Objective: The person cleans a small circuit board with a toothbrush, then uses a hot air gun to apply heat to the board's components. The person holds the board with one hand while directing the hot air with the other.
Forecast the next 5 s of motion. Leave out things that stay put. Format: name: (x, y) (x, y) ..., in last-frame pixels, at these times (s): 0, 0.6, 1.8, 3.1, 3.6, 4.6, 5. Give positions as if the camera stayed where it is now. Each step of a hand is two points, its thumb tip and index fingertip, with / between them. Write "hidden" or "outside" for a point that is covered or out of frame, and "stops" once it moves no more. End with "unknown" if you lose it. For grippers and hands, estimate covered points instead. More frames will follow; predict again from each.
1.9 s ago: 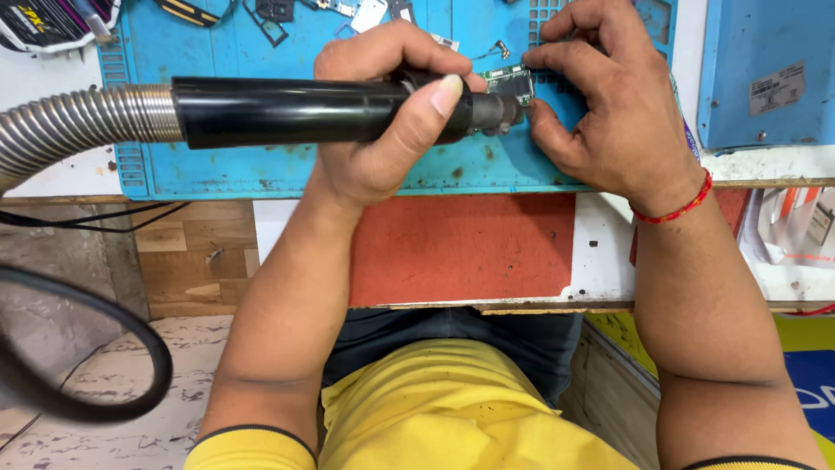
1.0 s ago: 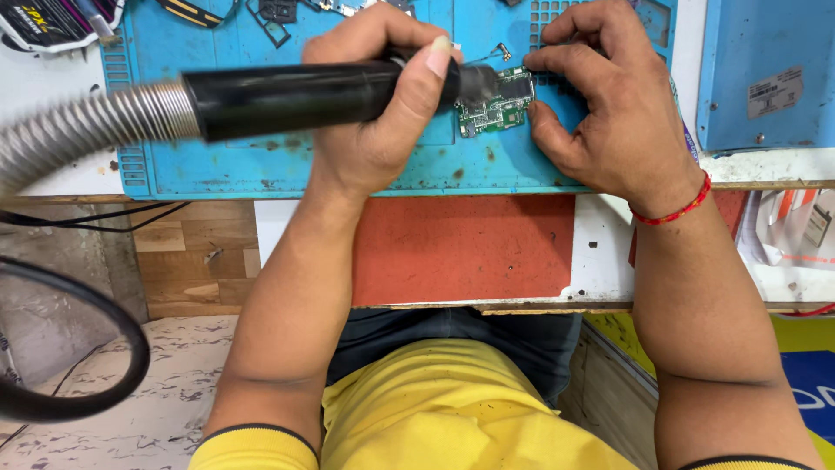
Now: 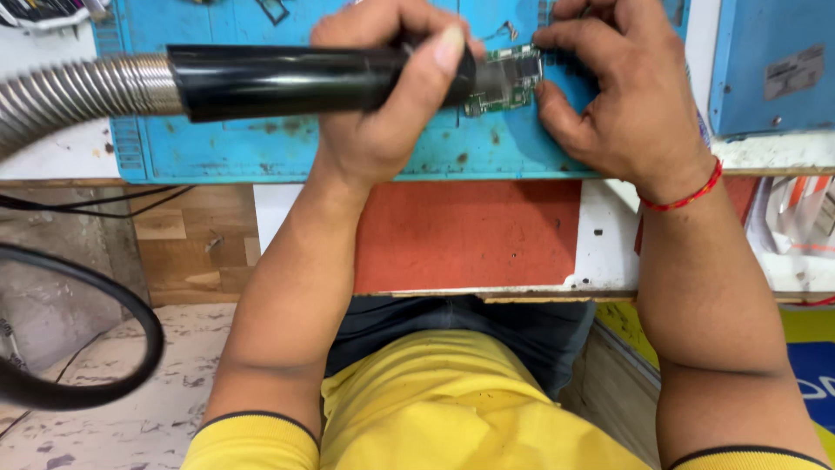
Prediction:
black hot air gun with hose: (274, 81) (280, 102) (282, 89) (285, 81) (276, 88) (288, 90) (278, 90)
left hand: (453, 56)/(453, 51) (457, 62)/(460, 54) (459, 48)/(463, 38) (453, 54)/(458, 45) (457, 50)/(459, 38) stops

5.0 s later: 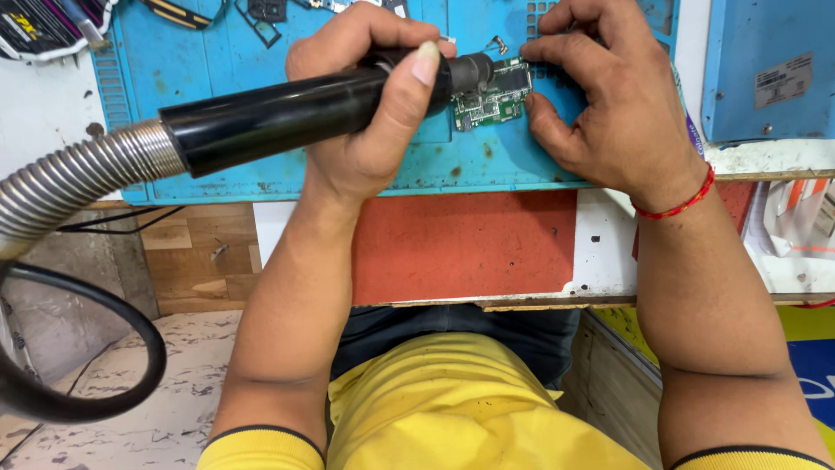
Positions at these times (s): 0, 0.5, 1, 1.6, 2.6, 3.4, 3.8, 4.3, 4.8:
black hot air gun with hose: (267, 120) (263, 137) (282, 135) (266, 113) (271, 119) (283, 126) (289, 130) (284, 122) (279, 117)
left hand: (436, 70)/(440, 58) (425, 80)/(427, 69) (429, 84)/(436, 68) (418, 68)/(426, 65) (431, 73)/(439, 69) (437, 84)/(440, 71) (440, 79)/(443, 68) (444, 89)/(449, 76) (435, 69)/(436, 57)

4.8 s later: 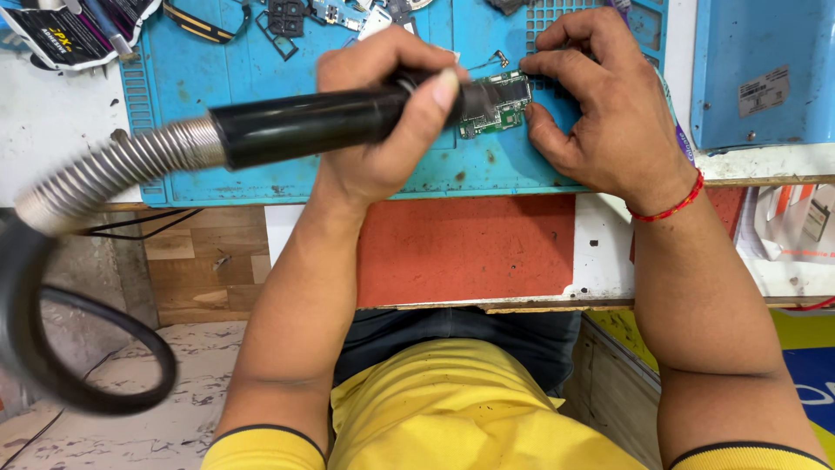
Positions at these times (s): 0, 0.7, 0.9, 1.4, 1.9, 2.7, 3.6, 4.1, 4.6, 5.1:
black hot air gun with hose: (300, 125) (293, 125) (310, 134) (291, 127) (278, 128) (293, 117) (289, 138) (297, 136) (311, 141) (294, 138)
small green circuit board: (494, 106) (498, 98) (500, 89) (499, 96) (498, 94) (489, 118) (489, 117) (489, 117) (495, 115) (497, 103)
left hand: (446, 82)/(446, 71) (446, 78)/(448, 77) (454, 93)/(454, 84) (444, 96)/(450, 87) (431, 80)/(437, 79) (439, 89)/(443, 90) (440, 91)/(442, 79) (444, 93)/(446, 82) (453, 98)/(451, 82) (447, 90)/(449, 82)
right hand: (536, 112)/(533, 72) (537, 108)/(533, 71) (540, 103)/(537, 65) (529, 120)/(521, 61) (512, 127)/(528, 60) (535, 120)/(522, 80) (527, 120)/(521, 80) (525, 119)/(523, 78) (530, 123)/(528, 82) (534, 113)/(525, 71)

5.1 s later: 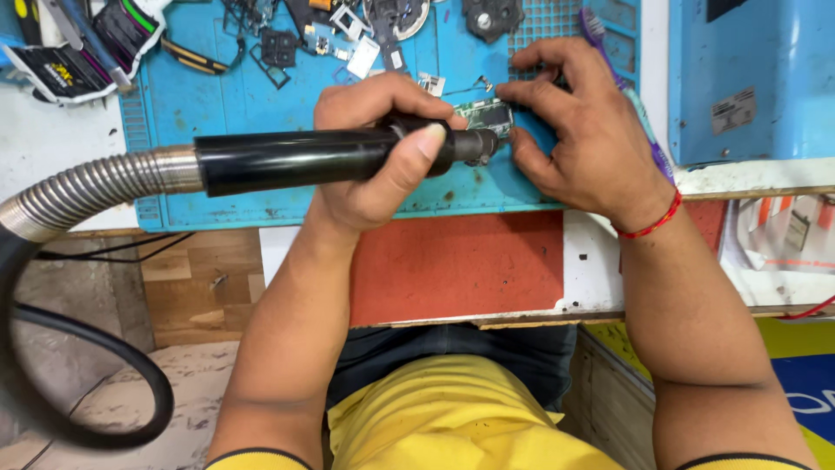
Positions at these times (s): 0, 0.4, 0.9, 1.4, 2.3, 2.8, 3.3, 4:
left hand: (430, 114)/(432, 106) (428, 113)/(433, 105) (417, 108)/(422, 98) (415, 108)/(419, 98) (430, 136)/(435, 123) (418, 125)/(419, 112) (418, 112)/(423, 103) (419, 102)/(426, 96)

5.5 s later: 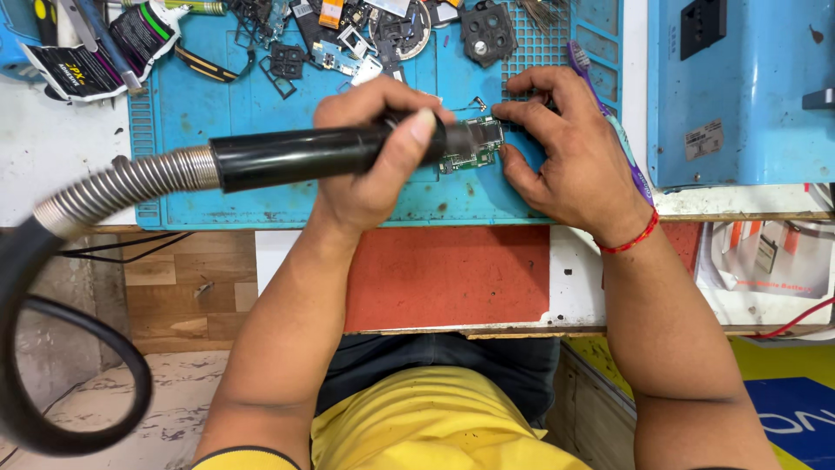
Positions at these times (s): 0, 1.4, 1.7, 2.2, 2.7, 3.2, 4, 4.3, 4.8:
left hand: (430, 131)/(433, 121) (435, 131)/(439, 129) (434, 135)/(439, 131) (423, 122)/(428, 118) (435, 130)/(436, 123) (433, 126)/(435, 122) (434, 133)/(437, 129) (417, 118)/(423, 118) (421, 120)/(422, 116)

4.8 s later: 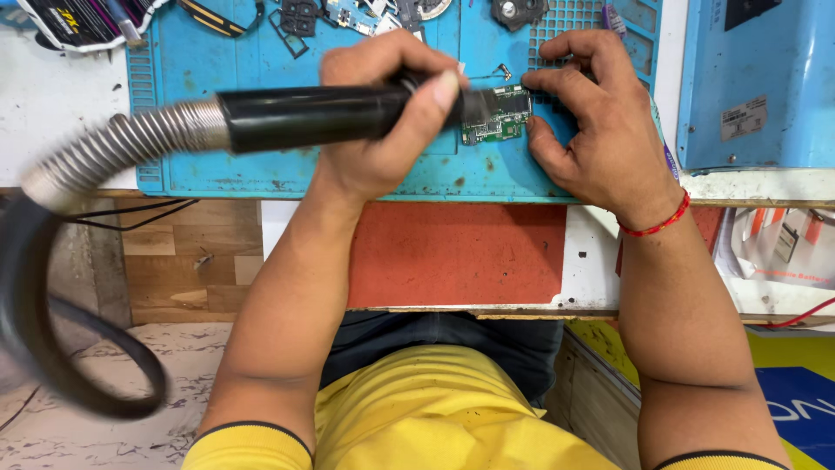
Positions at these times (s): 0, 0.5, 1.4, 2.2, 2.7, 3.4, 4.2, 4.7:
black hot air gun with hose: (303, 116) (324, 111) (314, 122) (314, 119) (318, 127) (318, 126) (305, 103) (310, 103)
left hand: (448, 85)/(447, 82) (466, 99)/(465, 97) (453, 84)/(457, 79) (454, 86)/(453, 79) (464, 93)/(464, 83) (458, 105)/(461, 91) (444, 82)/(451, 76) (456, 92)/(460, 92)
right hand: (533, 119)/(533, 87) (533, 122)/(533, 85) (534, 123)/(529, 80) (533, 122)/(531, 85) (530, 120)/(530, 84) (528, 118)/(528, 81) (529, 118)/(525, 75) (526, 116)/(522, 74)

